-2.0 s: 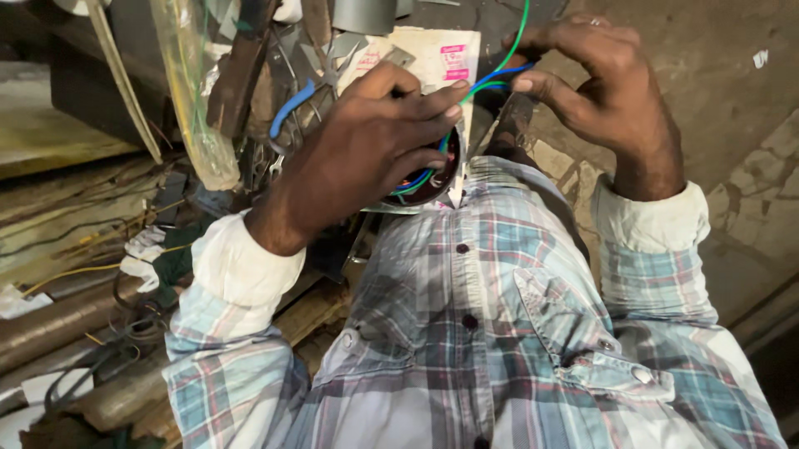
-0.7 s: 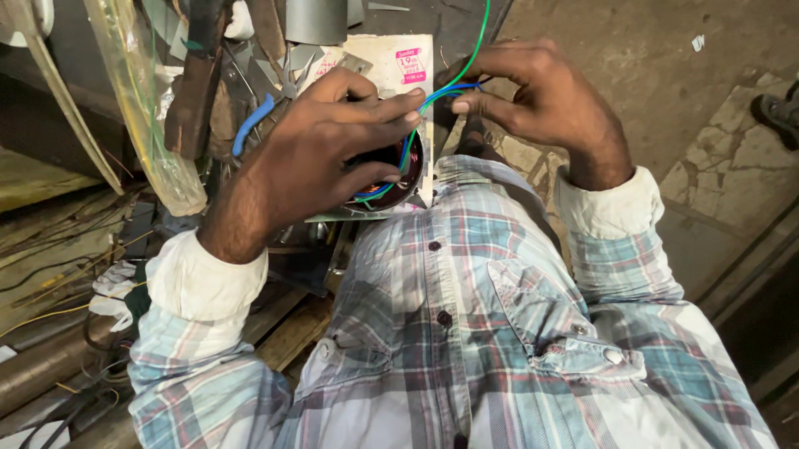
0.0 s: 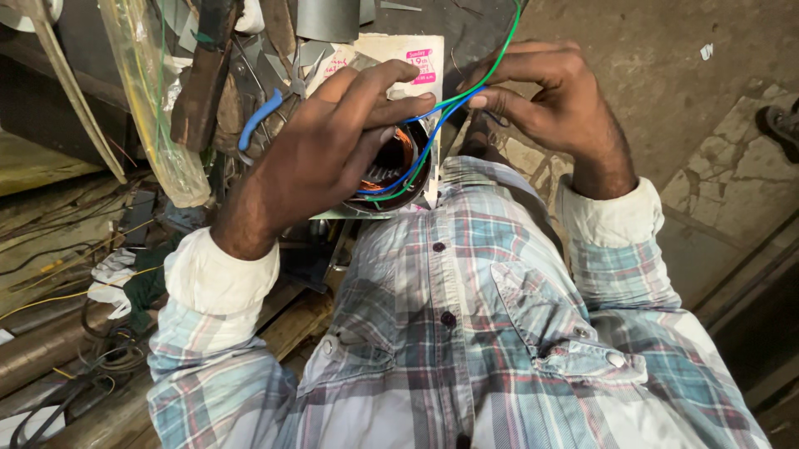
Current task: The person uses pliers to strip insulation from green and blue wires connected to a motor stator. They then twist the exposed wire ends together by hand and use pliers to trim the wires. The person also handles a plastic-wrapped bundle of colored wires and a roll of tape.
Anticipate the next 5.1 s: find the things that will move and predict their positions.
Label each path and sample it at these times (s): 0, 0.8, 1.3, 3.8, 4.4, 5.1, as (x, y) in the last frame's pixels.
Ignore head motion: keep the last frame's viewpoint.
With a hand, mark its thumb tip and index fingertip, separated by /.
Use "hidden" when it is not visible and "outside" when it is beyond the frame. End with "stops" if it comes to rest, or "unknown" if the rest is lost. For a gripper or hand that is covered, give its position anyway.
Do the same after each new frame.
red and black pliers: hidden hidden hidden hidden (642, 57) (493, 91)
blue stator lead wire: (443, 106) (447, 110) (445, 106) (401, 64) (429, 57) (430, 58)
blue stator lead wire: (422, 156) (444, 157) (455, 156) stops
green stator lead wire: (493, 69) (494, 84) (500, 66) (422, 84) stops
green stator lead wire: (418, 168) (437, 163) (449, 148) (460, 132) stops
left hand: (385, 137)/(418, 83) (405, 120)/(424, 93) (398, 124)/(425, 93) (387, 76)/(387, 83) (409, 73)/(402, 76) (424, 67)/(407, 64)
right hand: (469, 105)/(472, 89) (492, 106)/(478, 91) (479, 106)/(471, 100) unknown

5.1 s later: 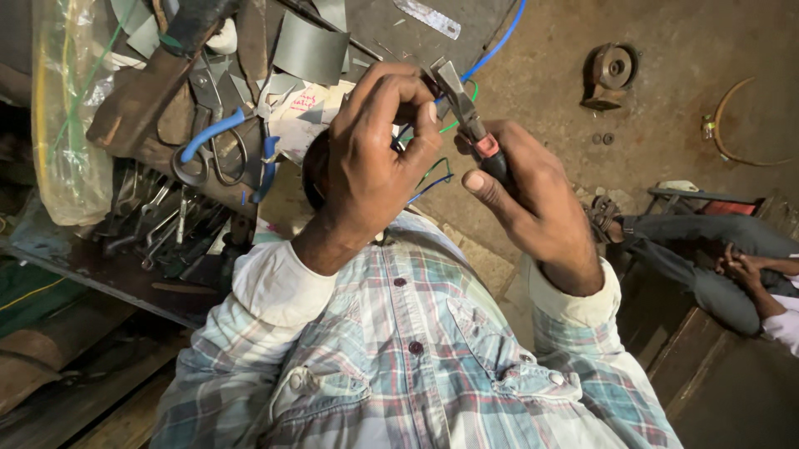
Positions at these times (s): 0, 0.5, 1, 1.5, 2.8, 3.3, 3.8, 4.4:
red and black pliers: (477, 135) (478, 131) (483, 133) (483, 159) (523, 196) (539, 205) (562, 220) (553, 193)
long blue wire piece: (502, 41) (526, 42) (532, 32) (523, 30) hidden hidden hidden outside
blue stator lead wire: (434, 102) (439, 106) (440, 105) hidden (411, 133) (411, 133) (435, 128) (463, 122)
left hand: (428, 108)/(419, 102) (432, 109)/(423, 104) (432, 109)/(427, 104) (423, 131)/(443, 100) unknown
right hand: (461, 178)/(470, 138) (460, 178)/(469, 143) (459, 178)/(470, 154) (452, 201)/(475, 157) (495, 218)/(515, 192) (509, 223)/(520, 207) (520, 232)/(530, 224) (511, 213)/(520, 200)

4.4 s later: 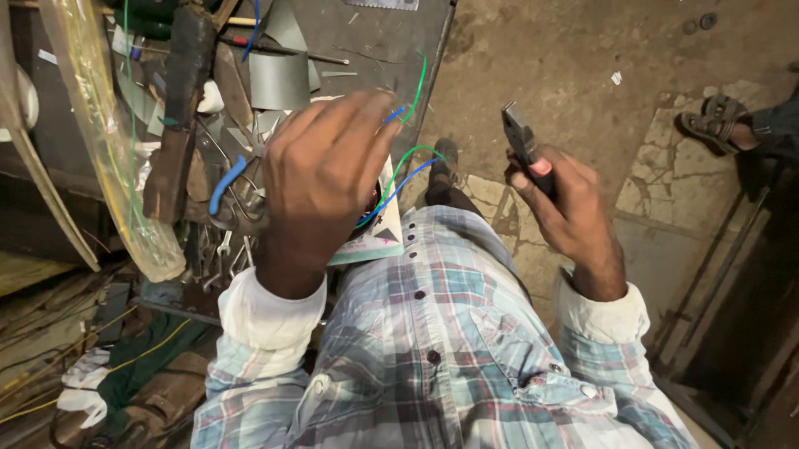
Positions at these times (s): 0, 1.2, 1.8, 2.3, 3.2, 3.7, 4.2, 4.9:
red and black pliers: (531, 156) (482, 46) (370, 63) stops
blue stator lead wire: (393, 116) (362, 134) stops
blue stator lead wire: (402, 185) (402, 185) (415, 182) (378, 214) (421, 189) (398, 220) (389, 225) (389, 221)
green stator lead wire: (399, 166) (399, 166) (417, 167) (441, 148) (419, 179) (408, 196) (399, 209) (393, 227)
left hand: (389, 126)/(377, 100) (259, 256)/(236, 246) (353, 221)/(339, 208) (313, 229)/(305, 212) (344, 245)/(328, 220) (351, 250)/(338, 215) (351, 250)/(334, 211) (350, 260)/(346, 220)
right hand: (514, 179)/(523, 162) (486, 85)/(484, 60) (507, 50)/(521, 21) (404, 227)/(379, 209) (386, 250)/(363, 223) (415, 201)/(411, 181) (417, 208)/(411, 198) (416, 219)/(401, 206)

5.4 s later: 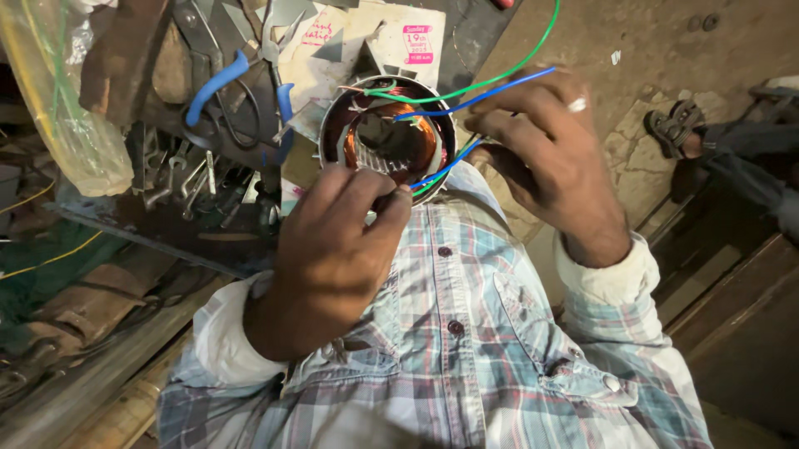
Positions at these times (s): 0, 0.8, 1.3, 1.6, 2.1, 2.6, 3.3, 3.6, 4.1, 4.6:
blue stator lead wire: (481, 97) (481, 97) (481, 97) (481, 97) (459, 83) (483, 70) (489, 63) (472, 68) (541, 81) (540, 67)
blue stator lead wire: (447, 166) (431, 161) (427, 140) (424, 128) (425, 113) (426, 98) (429, 93) (421, 94) (461, 92) (519, 90)
green stator lead wire: (487, 82) (487, 82) (487, 82) (487, 82) (487, 82) (515, 53) (491, 59) (479, 61) (533, 16) (514, 14)
green stator lead wire: (443, 176) (434, 165) (429, 147) (426, 136) (453, 110) (479, 83) (483, 79) (465, 77) (469, 94) (473, 111)
left hand: (393, 233)/(406, 190) (405, 207)/(421, 168) (380, 204)/(422, 150) (378, 201)/(418, 149) (381, 197)/(420, 154) (371, 197)/(405, 161) (376, 190)/(407, 165) (368, 190)/(403, 162) (493, 132)/(513, 95) (493, 104)/(508, 62)
right hand: (471, 156)/(479, 124) (446, 145)/(459, 123) (426, 129)/(447, 104) (456, 109)/(451, 91) (445, 101)/(443, 88) (506, 89)/(495, 69) (506, 78)/(505, 66) (488, 83)/(484, 67) (516, 97)/(528, 79) outside

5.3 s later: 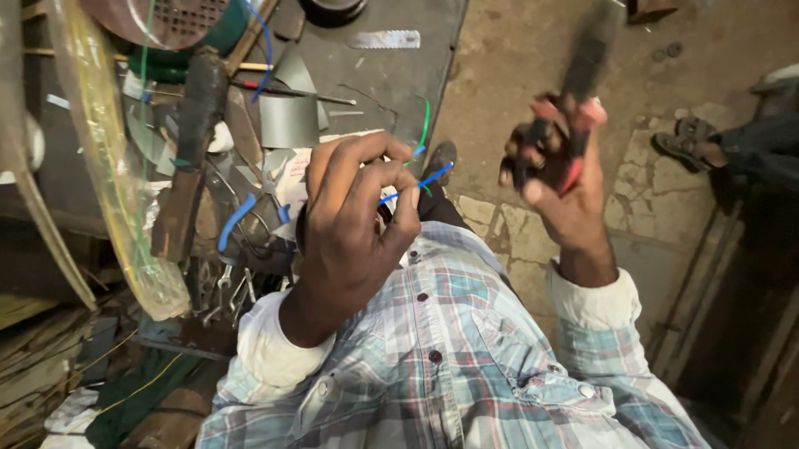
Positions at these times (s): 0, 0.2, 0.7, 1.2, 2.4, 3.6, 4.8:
red and black pliers: (568, 112) (534, 177) (474, 227) (461, 216) (510, 164) (493, 191) (361, 32)
blue stator lead wire: (417, 152) (421, 151) (410, 152) (399, 152) stops
blue stator lead wire: (422, 182) (435, 180) (437, 173) (411, 188) (411, 182) (411, 201) (411, 201)
left hand: (408, 190)/(400, 180) (418, 197)/(414, 190) (426, 202)/(421, 191) (431, 204)/(422, 192) (424, 211)/(423, 194) outside unknown
right hand: (538, 180)/(553, 118) (514, 201)/(504, 173) (461, 253)/(456, 215) (452, 252)/(455, 213) (498, 202)/(489, 178) (487, 225)/(477, 198) unknown

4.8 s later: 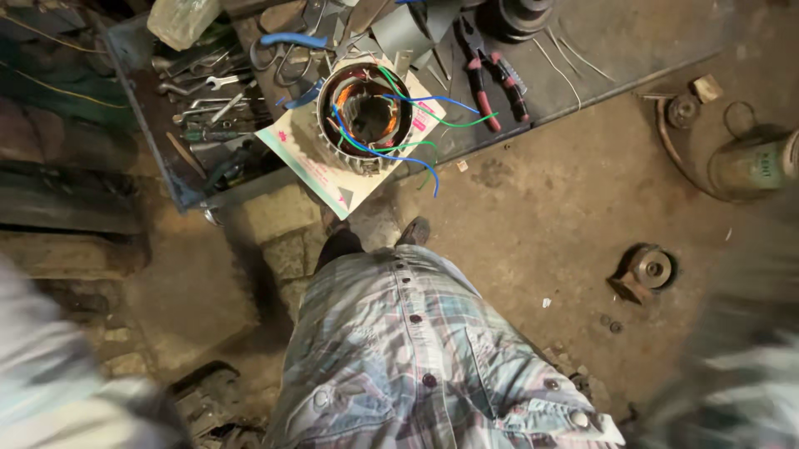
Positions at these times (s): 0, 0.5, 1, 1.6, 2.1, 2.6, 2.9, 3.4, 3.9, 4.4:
long plastic-wrapped bundle of colored wires: (185, 17) (185, 17) (185, 17) (185, 17) (185, 17) outside (137, 6) (71, 83) (167, 57) (119, 150)
blue stator lead wire: (431, 99) (418, 104) (433, 126) (388, 102) stops
green stator lead wire: (437, 118) (408, 98) (437, 120) (398, 105) stops

